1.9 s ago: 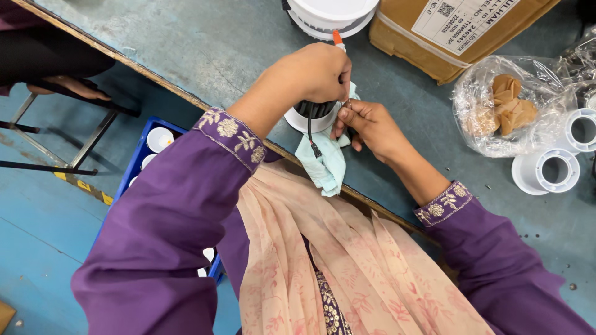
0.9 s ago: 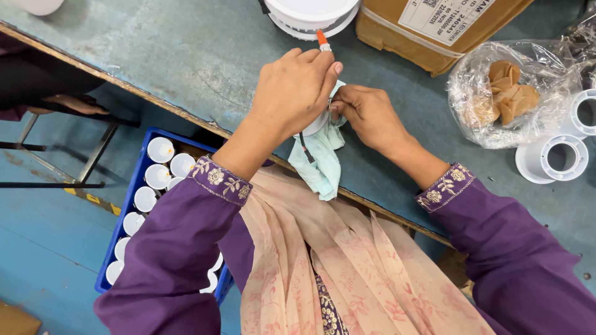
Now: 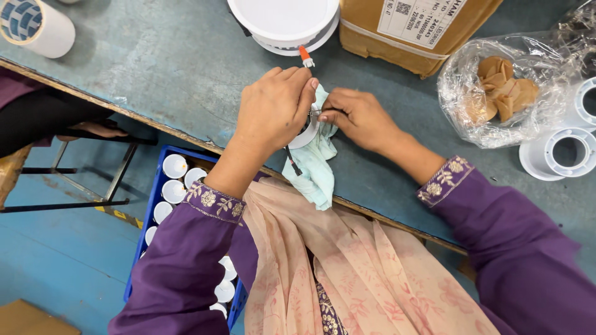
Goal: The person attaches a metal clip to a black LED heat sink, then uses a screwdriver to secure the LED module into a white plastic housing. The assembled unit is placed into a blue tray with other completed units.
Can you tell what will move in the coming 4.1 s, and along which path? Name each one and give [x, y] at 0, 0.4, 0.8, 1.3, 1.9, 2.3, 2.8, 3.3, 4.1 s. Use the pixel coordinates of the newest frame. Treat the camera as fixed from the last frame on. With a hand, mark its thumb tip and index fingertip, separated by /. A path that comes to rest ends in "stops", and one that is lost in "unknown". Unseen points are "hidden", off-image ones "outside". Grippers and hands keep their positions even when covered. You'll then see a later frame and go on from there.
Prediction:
white LED downlight with black heat sink: [296, 123] [297, 123] [300, 124] [315, 107] [305, 118] [301, 122] [300, 126] [300, 126] [310, 116]
metal spring clip: [318, 113] [315, 109] [332, 104] [352, 99] [350, 104] [329, 128] [322, 129] [320, 120] hidden
left hand: [314, 81]/[303, 94] [314, 80]/[304, 93] [321, 82]/[310, 88] [350, 84]/[343, 76] [342, 87]/[333, 73] [319, 79]/[308, 83] [317, 84]/[309, 86] [319, 84]/[309, 88] [343, 103]/[331, 87]
right hand: [320, 118]/[327, 113] [320, 117]/[322, 112] [348, 100]/[343, 101] [353, 90]/[347, 93] [356, 93]/[349, 81] [339, 105]/[335, 103] [332, 105]/[329, 109] [326, 112]/[325, 113] [335, 104]/[340, 100]

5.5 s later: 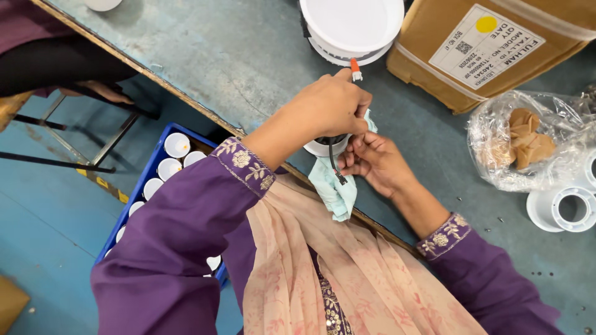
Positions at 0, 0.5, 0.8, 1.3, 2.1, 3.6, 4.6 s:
white LED downlight with black heat sink: [330, 136] [337, 134] [344, 129] [347, 128] [349, 133] [345, 141] [330, 141]
left hand: [359, 128]/[355, 116] [349, 114]/[339, 111] [345, 113]/[338, 110] [346, 116]/[341, 113] [352, 119]/[347, 106] [344, 154]/[357, 110] [373, 129]/[354, 77]
right hand: [356, 141]/[351, 148] [349, 134]/[349, 139] [348, 131]/[353, 128] [350, 131]/[356, 127] [358, 121]/[360, 128] [361, 129]/[358, 137] [394, 98]/[396, 105]

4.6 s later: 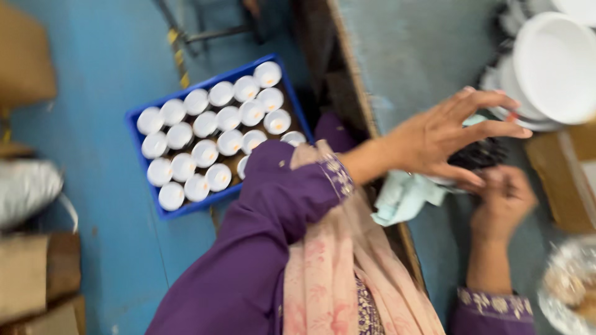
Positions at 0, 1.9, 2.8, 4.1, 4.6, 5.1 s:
left hand: [475, 179]/[507, 125] [409, 150]/[416, 142] outside [439, 59]/[440, 61] [422, 20]/[429, 14] [380, 8]/outside
right hand: [493, 173]/[486, 180] outside [363, 210]/[367, 203] stops

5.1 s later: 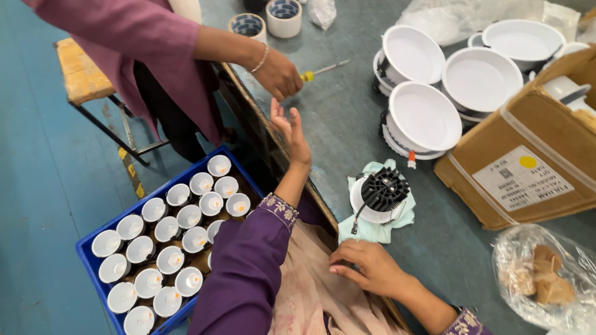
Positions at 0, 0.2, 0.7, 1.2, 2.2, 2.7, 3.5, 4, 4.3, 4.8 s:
white LED downlight with black heat sink: [382, 193] [382, 193] [382, 193] [382, 193] [382, 193] [385, 209] [387, 205] stops
metal spring clip: [398, 208] [398, 208] [398, 208] [398, 208] [386, 217] [380, 221] [382, 219] stops
yellow-handled screwdriver: [315, 73] [315, 73] [344, 99] [367, 308] [567, 295] [538, 269] [424, 210] [424, 198] [426, 196] [431, 192]
left hand: [290, 103]/[273, 90] [324, 104]/[296, 84] [321, 87]/[321, 84] [333, 307]/[327, 282] [421, 227]/[388, 182] [396, 229]/[390, 187] [399, 228]/[389, 183] [399, 225]/[389, 180] stops
right hand: [333, 271]/[334, 263] [331, 272]/[333, 264] [335, 261]/[335, 255] [332, 305]/[343, 288] outside outside [467, 184]/[454, 182] [481, 161]/[468, 159] [489, 151]/[475, 156] [495, 135]/[475, 145]

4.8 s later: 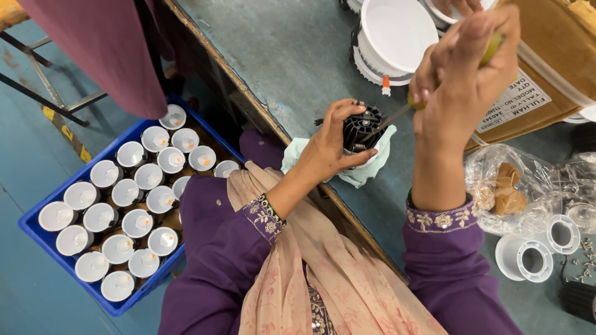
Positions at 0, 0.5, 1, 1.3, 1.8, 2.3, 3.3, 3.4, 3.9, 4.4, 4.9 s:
white LED downlight with black heat sink: [361, 130] [369, 129] [368, 138] [361, 135] [368, 157] [367, 144] [371, 139] [372, 138] [376, 136] [378, 134] [369, 136]
yellow-handled screwdriver: [420, 100] [505, 126] [419, 101] [415, 108] [415, 104] [450, 110] [422, 137] [421, 134] [433, 119] [432, 117] [489, 129]
light mint-green cloth: [344, 162] [344, 162] [344, 162] [344, 162] [337, 171] [332, 134] stops
left hand: [373, 153]/[358, 107] [380, 148]/[371, 96] [382, 156]/[355, 97] [378, 140]/[358, 94] [343, 160]/[396, 147] [351, 171]/[382, 103] [385, 163]/[366, 112] [384, 161]/[366, 112] [383, 158]/[371, 112] [381, 155]/[372, 112] [380, 151]/[359, 108]
right hand: [489, 29]/[461, 49] [564, 110]/[534, 127] [466, 45]/[451, 72] [446, 51]/[439, 80] [439, 44]/[431, 72] [523, 39]/[482, 81] [466, 97]/[439, 130] [472, 91]/[441, 124] [516, 61]/[474, 90] [517, 69]/[477, 101] [546, 75]/[514, 96]

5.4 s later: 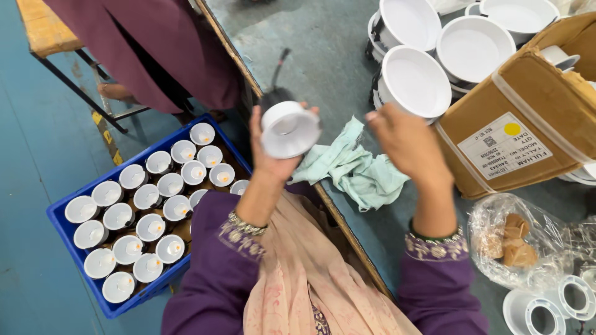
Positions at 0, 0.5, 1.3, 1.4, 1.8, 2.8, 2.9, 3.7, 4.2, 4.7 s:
white LED downlight with black heat sink: [286, 123] [263, 202] [262, 186] [263, 182] [290, 163] [221, 156] [223, 143] [278, 141] [304, 128] [330, 101]
yellow-handled screwdriver: [422, 173] [375, 173] stops
left hand: [254, 108]/[297, 104] [240, 182]/[269, 183] [229, 183]/[261, 175] [222, 188]/[253, 168] [218, 189]/[258, 162] [223, 167]/[220, 152] [227, 155]/[226, 142] [270, 149]/[265, 142] [297, 140]/[291, 123] [323, 130]/[308, 79]
right hand: [371, 115]/[380, 120] [279, 200]/[278, 160] [280, 190]/[265, 162] [284, 184]/[266, 154] [297, 151]/[295, 155] [270, 181]/[281, 139] [281, 160]/[298, 123] [286, 164]/[298, 123] [285, 152]/[315, 115] [311, 130]/[349, 104]

